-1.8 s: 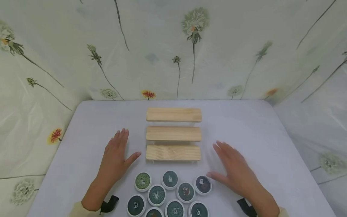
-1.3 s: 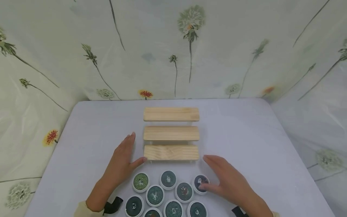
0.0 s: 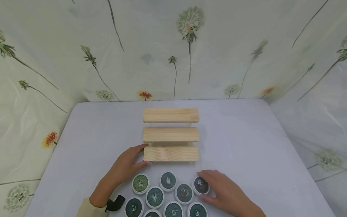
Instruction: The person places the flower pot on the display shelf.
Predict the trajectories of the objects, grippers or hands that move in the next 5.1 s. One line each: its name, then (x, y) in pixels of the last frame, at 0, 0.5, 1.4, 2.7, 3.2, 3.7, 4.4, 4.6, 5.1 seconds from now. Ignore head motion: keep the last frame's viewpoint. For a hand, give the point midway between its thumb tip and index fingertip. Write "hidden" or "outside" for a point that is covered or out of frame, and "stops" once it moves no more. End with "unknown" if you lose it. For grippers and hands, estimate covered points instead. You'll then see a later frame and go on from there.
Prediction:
white flower pot with dark top: (201, 185) (201, 185) (210, 163) (195, 116) (182, 112) (165, 110) (150, 110) stops
right hand: (204, 183) (205, 182) (212, 161) (198, 117) (187, 111) (172, 110) (158, 110) stops

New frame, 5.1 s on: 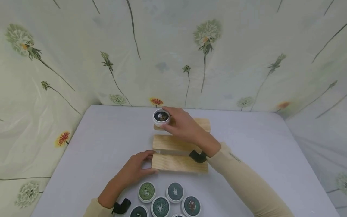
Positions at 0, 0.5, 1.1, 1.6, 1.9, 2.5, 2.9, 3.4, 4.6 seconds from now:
white flower pot with red-flecked green top: (191, 206) (191, 206) (191, 206) (191, 206) (191, 206) (191, 206) (191, 206) (196, 193) (212, 126)
right hand: (169, 117) (171, 117) (181, 118) (198, 159) (201, 187) (195, 202) (196, 203) (200, 190) (216, 126)

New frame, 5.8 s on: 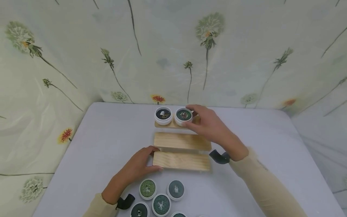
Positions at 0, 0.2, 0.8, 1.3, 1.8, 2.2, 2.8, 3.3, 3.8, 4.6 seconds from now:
white flower pot with teal top: (176, 190) (176, 190) (176, 190) (176, 190) (176, 190) (175, 190) (176, 190) (187, 192) (207, 182) (218, 127)
right hand: (190, 117) (190, 116) (190, 116) (190, 146) (183, 185) (182, 187) (183, 187) (194, 189) (211, 181) (222, 128)

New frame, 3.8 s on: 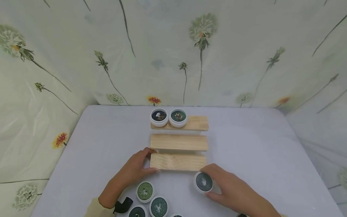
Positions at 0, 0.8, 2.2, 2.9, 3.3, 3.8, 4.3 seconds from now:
white flower pot with teal top: (204, 182) (214, 127) (198, 118) stops
right hand: (208, 181) (218, 127) (204, 118) (225, 143) (215, 178) (202, 211) outside

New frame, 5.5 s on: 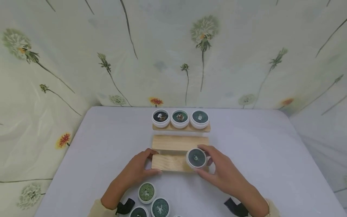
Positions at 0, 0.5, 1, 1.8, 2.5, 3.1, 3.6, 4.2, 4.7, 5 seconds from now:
white flower pot with dark green top: (196, 159) (179, 145) (169, 141) (162, 139) stops
white flower pot with teal top: outside outside outside outside outside outside outside (179, 216) (182, 210) (188, 185)
right hand: (202, 158) (185, 145) (179, 141) (173, 140) (175, 144) (180, 196) (183, 212) outside (185, 207) (192, 182)

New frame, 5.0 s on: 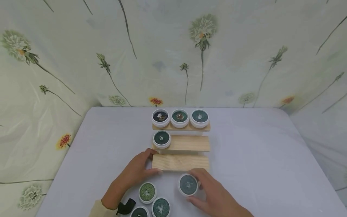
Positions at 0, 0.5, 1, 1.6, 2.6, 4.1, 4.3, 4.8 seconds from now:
white flower pot with teal top: (188, 185) (191, 149) (184, 140) (181, 139) stops
white flower pot with white-marked teal top: (161, 208) (161, 208) (161, 208) (161, 208) (161, 208) (166, 209) (170, 208) (186, 197)
right hand: (192, 182) (196, 149) (191, 140) (189, 140) (188, 159) (171, 207) (175, 206) (190, 193)

